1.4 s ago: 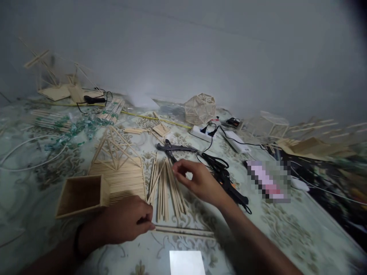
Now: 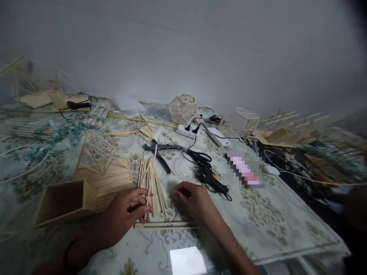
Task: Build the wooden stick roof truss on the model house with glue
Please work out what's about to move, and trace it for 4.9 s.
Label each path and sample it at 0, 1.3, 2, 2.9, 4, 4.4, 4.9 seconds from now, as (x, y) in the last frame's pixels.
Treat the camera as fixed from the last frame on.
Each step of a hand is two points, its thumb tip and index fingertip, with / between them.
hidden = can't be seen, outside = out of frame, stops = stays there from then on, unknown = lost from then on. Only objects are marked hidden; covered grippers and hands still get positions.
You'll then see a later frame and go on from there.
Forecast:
long wooden stick: (151, 180) (143, 187) (141, 186) (141, 187) (143, 190) (144, 190) (141, 187)
black hot glue gun: (211, 178) (225, 172) (176, 217) (176, 217) (175, 215) (175, 214) (203, 184)
left hand: (153, 207)/(150, 202) (147, 196)/(144, 201) (147, 193)/(144, 195) (148, 195)/(145, 197) (150, 197)/(147, 200) (150, 198)/(147, 200) (147, 197)/(144, 198)
right hand: (172, 192)/(172, 196) (209, 173)/(209, 180) (164, 237)/(176, 225) (164, 237)/(173, 228) (163, 233)/(165, 229) (162, 231)/(169, 226) (187, 190)/(190, 189)

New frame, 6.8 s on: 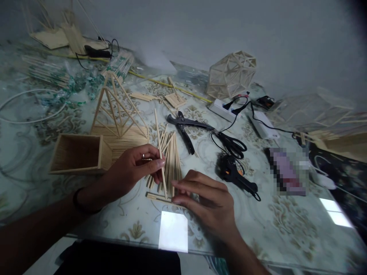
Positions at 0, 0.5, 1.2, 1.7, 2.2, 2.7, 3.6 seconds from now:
short wooden spacer piece: (173, 192) (169, 195) (167, 197) (167, 197) (167, 197) (169, 195) hidden
left hand: (168, 162)/(163, 163) (169, 164)/(164, 165) (171, 169)/(165, 169) (172, 169)/(166, 168) (172, 169)/(164, 168) (170, 168)/(162, 166) (167, 163)/(160, 167)
right hand: (170, 199)/(169, 182) (166, 203)/(165, 185) (163, 206)/(167, 193) (164, 205)/(165, 193) (164, 207)/(166, 192) (165, 204)/(166, 190) (179, 187)/(175, 178)

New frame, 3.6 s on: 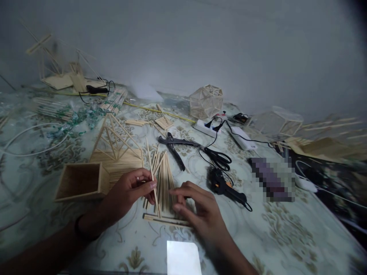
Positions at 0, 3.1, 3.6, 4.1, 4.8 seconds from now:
long wooden stick: (153, 177) (212, 199) stops
black hot glue gun: (224, 186) (224, 186) (220, 179) (332, 180) (314, 175)
long translucent glue stick: hidden hidden hidden (194, 188) (195, 209)
right hand: (171, 203)/(167, 195) (233, 204)/(227, 205) (227, 188)/(224, 174) (310, 185)/(286, 182) (262, 177)/(266, 180)

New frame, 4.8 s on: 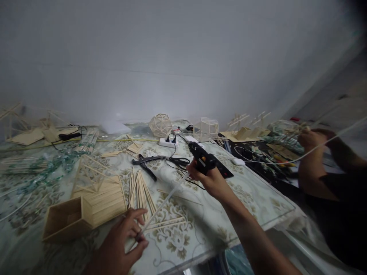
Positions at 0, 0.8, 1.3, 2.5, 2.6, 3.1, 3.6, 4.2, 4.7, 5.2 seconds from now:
long wooden stick: (186, 199) (186, 199) (186, 199) (186, 199) (186, 199) (186, 199) (186, 199) (157, 193) (146, 223) (142, 223)
black hot glue gun: (202, 158) (176, 155) (170, 159) (163, 167) (164, 168) (182, 180) (178, 186) (169, 179) (169, 168) (171, 176)
long translucent glue stick: (162, 205) (153, 188) (151, 189) (149, 193) (151, 195) (249, 211) (219, 227) (205, 212) (204, 195) (192, 175)
left hand: (143, 235)/(147, 214) (148, 201)/(154, 199) (147, 198)/(153, 197) (152, 198)/(151, 194) (155, 197)/(154, 194) (151, 203)/(156, 216) (154, 207)/(155, 218) (156, 185)/(158, 192) (152, 196)/(156, 206) (149, 194)/(155, 201)
right hand: (184, 167)/(192, 169) (174, 166)/(176, 157) (171, 171)/(171, 162) (164, 179)/(166, 170) (165, 180)/(166, 171) (178, 184)/(180, 190) (176, 197)/(177, 193) (156, 191)/(162, 190) (154, 180)/(156, 179) (165, 179)/(168, 190)

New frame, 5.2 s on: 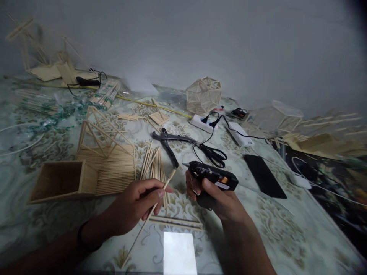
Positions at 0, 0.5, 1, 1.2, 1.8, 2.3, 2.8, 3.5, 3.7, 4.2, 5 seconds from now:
long wooden stick: (149, 218) (147, 221) (145, 220) (145, 222) (147, 221) (147, 221) (147, 222) (148, 223) (146, 224) (135, 237) (134, 211)
black hot glue gun: (212, 178) (204, 181) (202, 182) (202, 183) (203, 184) (204, 186) (207, 185) (207, 182) (203, 172) (220, 182) (219, 185)
long translucent glue stick: (261, 194) (252, 195) (258, 193) (257, 193) (257, 194) (258, 196) (261, 199) (262, 200) (268, 196) (328, 224) hidden
left hand: (168, 189)/(172, 196) (166, 191)/(174, 197) (167, 189)/(173, 197) (168, 190)/(174, 198) (167, 193)/(174, 199) (166, 191)/(174, 198) (167, 193)/(173, 200) (167, 193)/(173, 200) (166, 191)/(172, 199) (157, 181)/(158, 188) (150, 180)/(152, 172)
right hand: (201, 178)/(195, 190) (195, 185)/(189, 196) (187, 186)/(188, 193) (187, 187)/(182, 183) (188, 190)/(181, 180) (187, 190)/(179, 180) (188, 188)/(187, 190) (190, 185)/(190, 191) (189, 176)/(191, 183) (217, 175)/(218, 192) (167, 177)/(163, 170)

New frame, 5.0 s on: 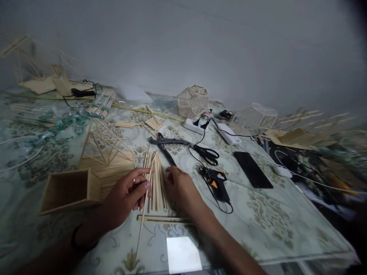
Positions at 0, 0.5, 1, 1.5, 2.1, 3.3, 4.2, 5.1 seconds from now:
long wooden stick: (144, 209) (144, 205) (143, 202) (146, 197) (148, 197) (149, 201) (158, 220) (157, 219)
long wooden stick: hidden (178, 174) (168, 185) (158, 197) (156, 198) (154, 202) (161, 217) (160, 219)
left hand: (154, 182)/(154, 175) (152, 181)/(151, 175) (148, 179)/(147, 162) (147, 180)/(146, 157) (150, 182)/(144, 158) (147, 178)/(144, 160) (161, 197)/(164, 180) (162, 198)/(167, 180)
right hand: (167, 179)/(163, 173) (176, 179)/(177, 186) (165, 193)/(166, 163) (155, 207)/(155, 174) (153, 212)/(153, 177) (150, 217)/(148, 182) (163, 192)/(162, 175) (164, 192)/(168, 180)

